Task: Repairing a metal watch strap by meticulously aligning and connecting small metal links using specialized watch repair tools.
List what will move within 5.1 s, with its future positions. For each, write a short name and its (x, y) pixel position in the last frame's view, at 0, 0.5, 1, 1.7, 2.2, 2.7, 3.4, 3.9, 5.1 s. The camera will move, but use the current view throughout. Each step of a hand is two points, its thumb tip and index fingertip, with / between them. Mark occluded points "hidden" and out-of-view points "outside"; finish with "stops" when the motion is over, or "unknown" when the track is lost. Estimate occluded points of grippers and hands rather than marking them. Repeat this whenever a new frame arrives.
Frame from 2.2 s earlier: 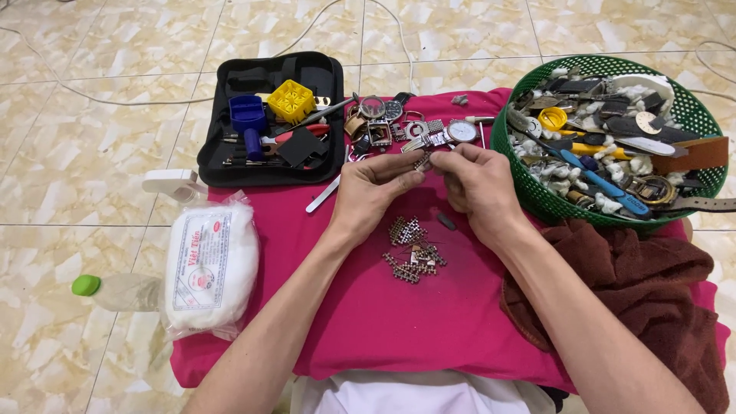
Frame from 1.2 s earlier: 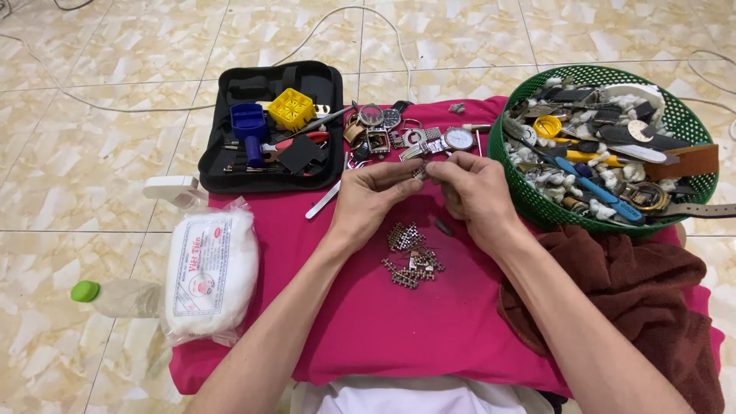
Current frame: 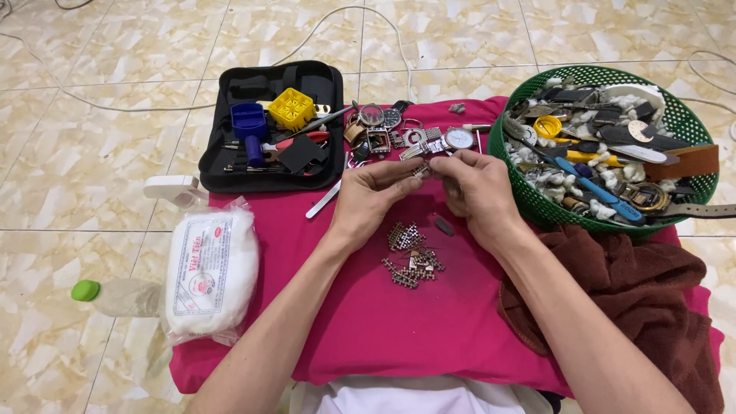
right hand: (436, 163)/(437, 175) (435, 164)/(439, 176) (429, 170)/(436, 181) (431, 167)/(437, 178) (430, 170)/(437, 180) (426, 175)/(432, 184) (429, 172)/(436, 184) (432, 170)/(431, 182) (424, 175)/(430, 187)

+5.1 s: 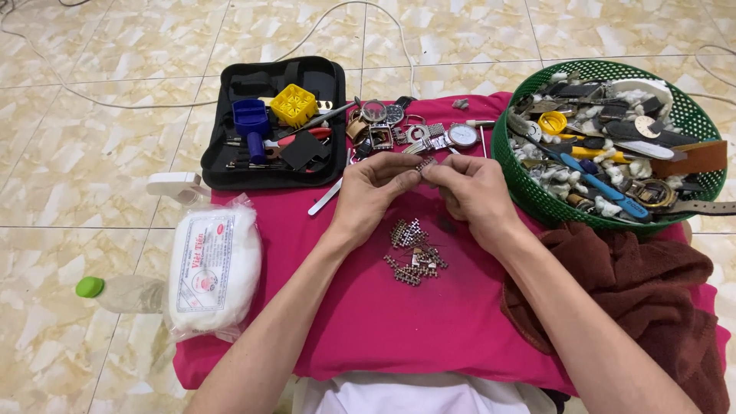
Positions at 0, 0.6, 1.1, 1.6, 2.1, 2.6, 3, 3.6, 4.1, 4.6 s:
small metal watch strap link segment: (425, 164) (427, 166) (426, 167) (423, 170) (426, 168) (424, 167) (424, 167) (418, 175) (415, 181) (414, 180)
left hand: (421, 175)/(420, 155) (422, 180)/(420, 161) (422, 180)/(420, 162) (422, 179)/(420, 160) (422, 176)/(422, 159) (423, 176)/(422, 159) (417, 175)/(418, 157) (407, 163)/(416, 161) (407, 175)/(411, 186) (406, 172)/(411, 189)
right hand: (425, 173)/(430, 184) (425, 172)/(431, 184) (425, 174)/(432, 185) (430, 171)/(434, 183) (442, 162)/(446, 175) (438, 163)/(442, 176) (432, 165)/(437, 178) (431, 169)/(425, 167) (426, 175)/(419, 169) (424, 171)/(428, 184)

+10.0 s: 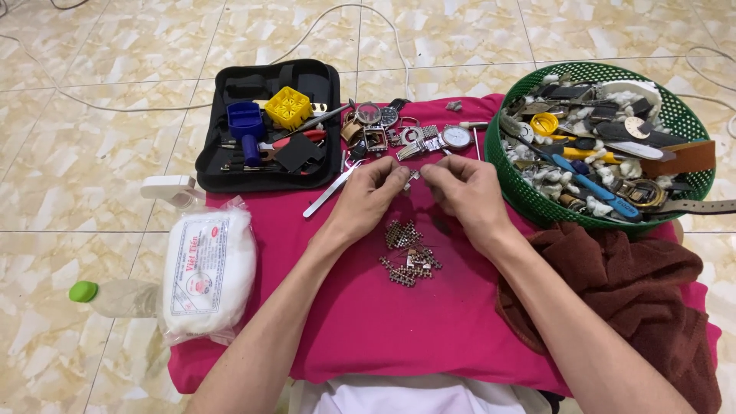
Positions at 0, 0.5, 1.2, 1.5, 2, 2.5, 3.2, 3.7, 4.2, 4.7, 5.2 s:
right hand: (425, 172)/(426, 186) (421, 175)/(425, 190) (418, 177)/(421, 192) (421, 172)/(426, 189) (413, 180)/(420, 197) (424, 174)/(426, 190) (422, 177)/(430, 193) (419, 179)/(428, 195) (412, 183)/(424, 198) (428, 172)/(432, 186) (425, 174)/(430, 161)

